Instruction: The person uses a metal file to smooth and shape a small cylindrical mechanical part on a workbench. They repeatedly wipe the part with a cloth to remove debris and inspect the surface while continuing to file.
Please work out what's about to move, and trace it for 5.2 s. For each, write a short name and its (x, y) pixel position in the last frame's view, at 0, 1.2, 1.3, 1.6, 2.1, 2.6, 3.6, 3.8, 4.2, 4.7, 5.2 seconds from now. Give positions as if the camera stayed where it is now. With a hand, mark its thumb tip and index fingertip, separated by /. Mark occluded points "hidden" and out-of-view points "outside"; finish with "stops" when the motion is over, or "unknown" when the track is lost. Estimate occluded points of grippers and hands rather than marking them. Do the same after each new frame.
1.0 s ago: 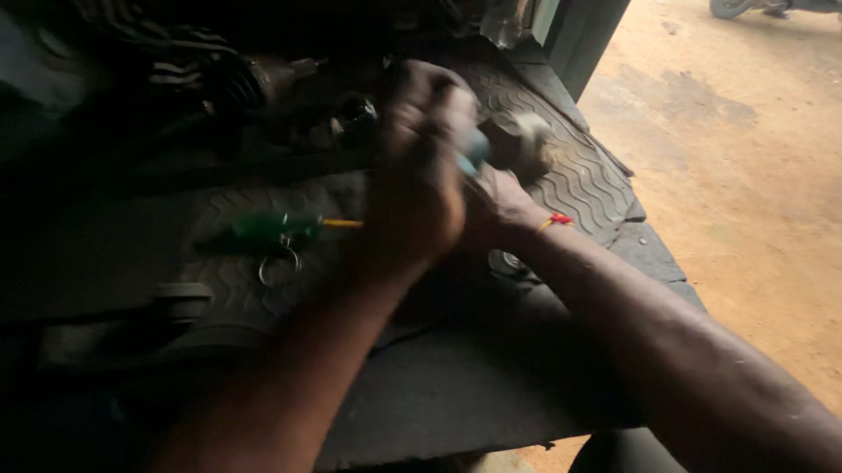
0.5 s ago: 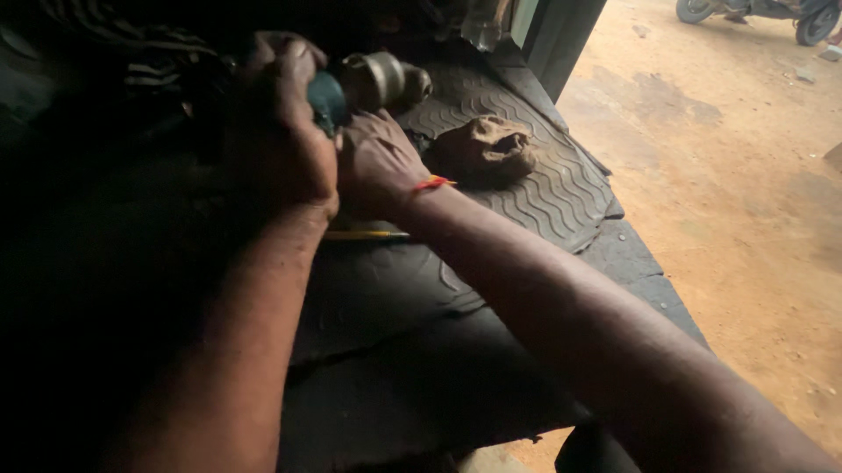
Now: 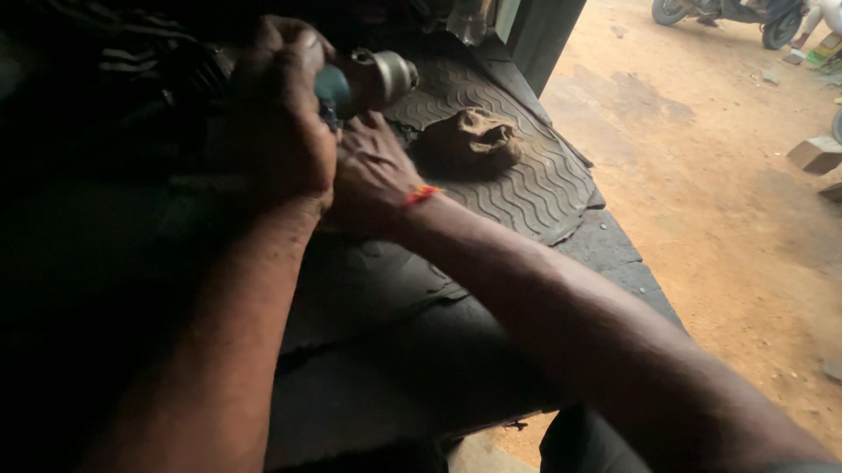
teal and metal cylindrical motor armature: (350, 84) (428, 196) (427, 195) (419, 196) (415, 196) (414, 193) (414, 179) (428, 177) (427, 185) (422, 186) (424, 196)
flat metal file blade: hidden hidden (683, 245) (662, 263) (652, 252) (647, 256) (624, 258) (622, 259) (632, 259) (621, 255) (641, 266)
left hand: (295, 54)/(318, 57) (407, 162)/(404, 166) (404, 158)/(403, 161) (392, 160)/(398, 158) (386, 163)/(389, 148) (385, 160)/(388, 151) (436, 187)/(390, 177) (452, 200)/(399, 188) (448, 206)/(399, 194) (450, 206)/(402, 191) (434, 174)/(404, 193)
right hand: (308, 190)/(313, 143) (564, 117)/(547, 101) (541, 150)/(522, 127) (492, 186)/(484, 173) (480, 184)/(471, 179) (481, 193)/(470, 181) (465, 189)/(468, 179) (466, 191)/(467, 183) (465, 190)/(458, 175) (465, 190)/(460, 187) (473, 186)/(461, 170)

